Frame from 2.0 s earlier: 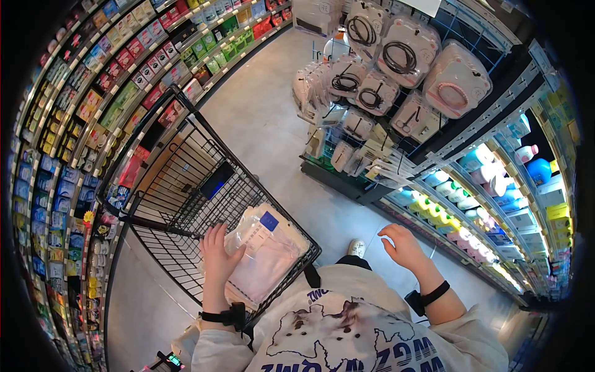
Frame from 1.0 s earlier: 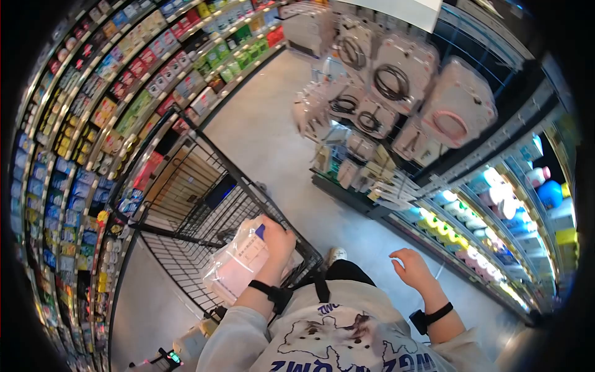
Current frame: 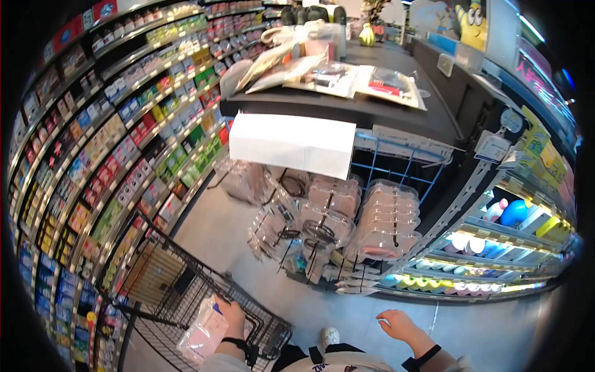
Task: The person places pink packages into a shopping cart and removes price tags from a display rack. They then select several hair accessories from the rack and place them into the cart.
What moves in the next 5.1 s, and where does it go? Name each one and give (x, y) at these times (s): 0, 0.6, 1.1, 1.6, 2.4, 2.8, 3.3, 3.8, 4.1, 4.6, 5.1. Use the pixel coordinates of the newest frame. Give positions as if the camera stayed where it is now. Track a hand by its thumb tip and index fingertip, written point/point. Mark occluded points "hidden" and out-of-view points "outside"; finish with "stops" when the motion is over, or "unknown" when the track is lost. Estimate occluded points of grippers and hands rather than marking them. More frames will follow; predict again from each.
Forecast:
pink flat packages in clear plastic: (205, 331) (198, 321) (164, 323) stops
white price tag sheet: (292, 144) (292, 144) (294, 141) (296, 112) (301, 92) (301, 91) (302, 104) (305, 108) (306, 107) (306, 106) (297, 105)
left hand: (233, 303)/(217, 290) (230, 302)/(211, 290) (182, 252)/(174, 234) (192, 185)/(202, 175) (241, 131)/(251, 101) (244, 123)/(253, 85) (244, 130)/(248, 94) (252, 125)/(252, 89) (254, 126)/(253, 83) (247, 134)/(249, 95) (205, 151)/(204, 122)
right hand: (381, 323)/(378, 319) (349, 277)/(343, 258) (372, 183)/(356, 176) (373, 174)/(340, 147) (359, 119)/(345, 88) (351, 116)/(341, 73) (342, 141)/(333, 100) (343, 116)/(337, 93) (343, 114)/(337, 90) (356, 136)/(340, 103) (388, 177)/(382, 144)

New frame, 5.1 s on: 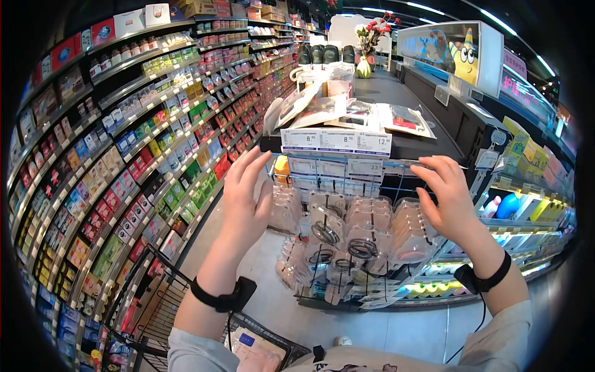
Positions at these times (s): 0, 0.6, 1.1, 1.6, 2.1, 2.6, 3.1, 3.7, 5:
stack of pink hair tie packs: (413, 232) (413, 232) (413, 232) (413, 232) (415, 230) (412, 232) (413, 231) (417, 243) (418, 257)
left hand: (268, 184)/(268, 157) (332, 278)/(342, 258) (348, 250)/(345, 219) (370, 306)/(379, 287) (400, 290)/(405, 265) (397, 289)/(399, 264) (389, 291)/(392, 268) (398, 292)/(388, 258) (424, 286)/(402, 250)
right hand: (424, 193)/(420, 170) (432, 251)/(439, 231) (432, 254)/(438, 231) (424, 247)/(442, 200) (421, 253)/(439, 197) (419, 252)/(436, 203) (419, 255)/(432, 199) (424, 264)/(435, 210) (455, 229)/(434, 219)

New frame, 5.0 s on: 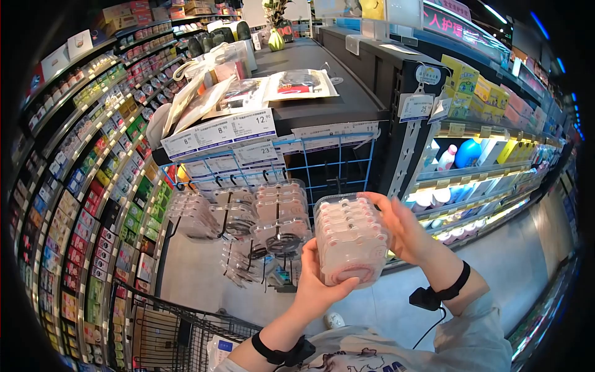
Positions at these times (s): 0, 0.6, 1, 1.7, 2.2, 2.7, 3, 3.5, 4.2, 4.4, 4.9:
stack of pink hair tie packs: (351, 241) (338, 240) (339, 243) (344, 265) (333, 296) (208, 340) (165, 354) (182, 329) (176, 324) (175, 323) (179, 335)
left hand: (357, 280)/(326, 238) (339, 281)/(321, 238) (338, 286)/(323, 242) (341, 313)/(325, 261) (318, 341)/(291, 287) (214, 368)/(191, 337) (167, 362)/(157, 354) (176, 334)/(176, 329) (174, 328)/(166, 328) (181, 330)/(166, 324) (179, 335)/(157, 322)
right hand: (382, 207)/(360, 193) (343, 194)/(326, 198) (345, 187)/(330, 190) (345, 198)/(333, 197) (348, 200)/(331, 199) (346, 251)/(341, 253) (312, 286)/(309, 288) (290, 320)/(291, 317) (281, 325)/(282, 324) stops

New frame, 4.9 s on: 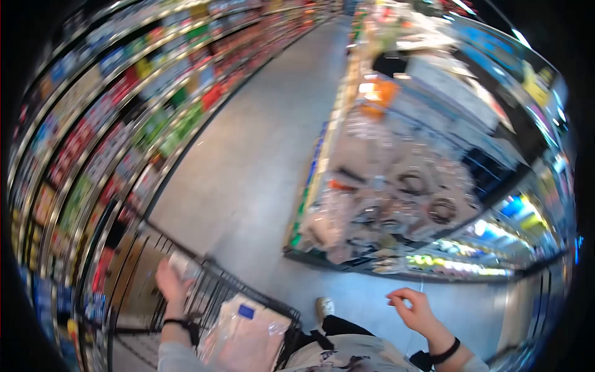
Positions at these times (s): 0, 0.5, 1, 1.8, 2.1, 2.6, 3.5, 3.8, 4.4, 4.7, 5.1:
stack of black hair tie packs: (448, 200) (448, 200) (449, 188) (449, 193) (456, 195) (462, 215) (468, 229) (465, 229) (460, 236) (466, 240) (433, 288)
left hand: (191, 282)/(166, 259) (267, 264)/(259, 241) (424, 255)/(427, 234) (396, 270)/(402, 250) unknown
right hand: (395, 299)/(390, 297) (456, 234)/(486, 195) (453, 211)/(470, 177) (452, 214)/(464, 175) (463, 214)/(468, 173) (473, 231)/(473, 187) (488, 249)/(477, 198) (499, 221)/(474, 197) (470, 190)/(461, 186) (475, 190)/(467, 186) (476, 189)/(462, 186)

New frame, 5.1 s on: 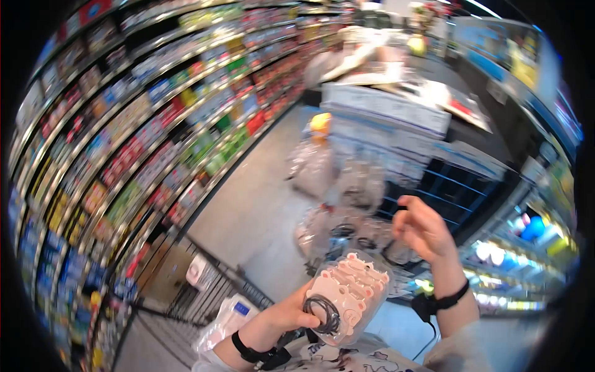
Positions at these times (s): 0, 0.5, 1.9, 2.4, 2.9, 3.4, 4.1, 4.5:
stack of black hair tie packs: (344, 299) (190, 295) (214, 288) stops
stack of black hair tie packs: (361, 184) (361, 184) (361, 184) (361, 184) (361, 184) (361, 184) (359, 187) (357, 198)
left hand: (314, 322)/(341, 275) (188, 297)/(186, 290) (209, 289)/(206, 288) (211, 286)/(212, 291) (201, 296)/(204, 286) (210, 276)/(209, 267) (292, 291)/(293, 278) (291, 290)/(293, 279)
right hand: (416, 205)/(401, 202) (373, 255)/(364, 254) (335, 279)/(332, 278) (345, 280)/(342, 281) (356, 276)/(352, 273) (361, 216)/(386, 189) (362, 199)/(382, 183) (362, 206)/(372, 189)

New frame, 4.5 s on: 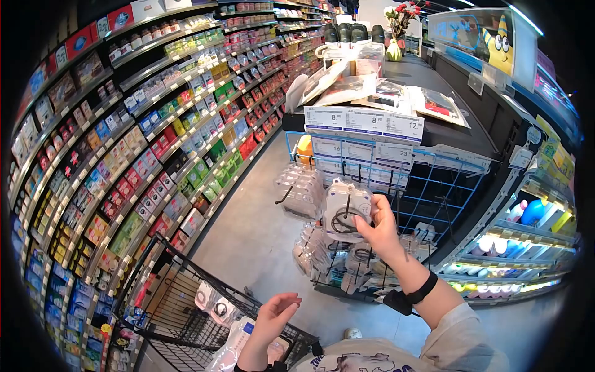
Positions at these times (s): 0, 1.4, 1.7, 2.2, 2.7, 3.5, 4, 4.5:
stack of black hair tie packs: (348, 212) (329, 287) (218, 314) (224, 317) (231, 319) (226, 322) hidden hidden
left hand: (295, 306)/(295, 295) (293, 307)/(297, 272) (210, 327)/(205, 311) (219, 327)/(214, 317) (228, 326)/(219, 316) (227, 321)/(210, 317) (264, 250)/(250, 220) (285, 216)/(290, 185)
right hand: (353, 220)/(361, 202) (350, 200)/(337, 206) (350, 237)/(337, 242) (329, 277)/(325, 280) (328, 287)/(326, 288) (338, 287)/(334, 284) (317, 232)/(333, 205) (302, 216)/(329, 185)

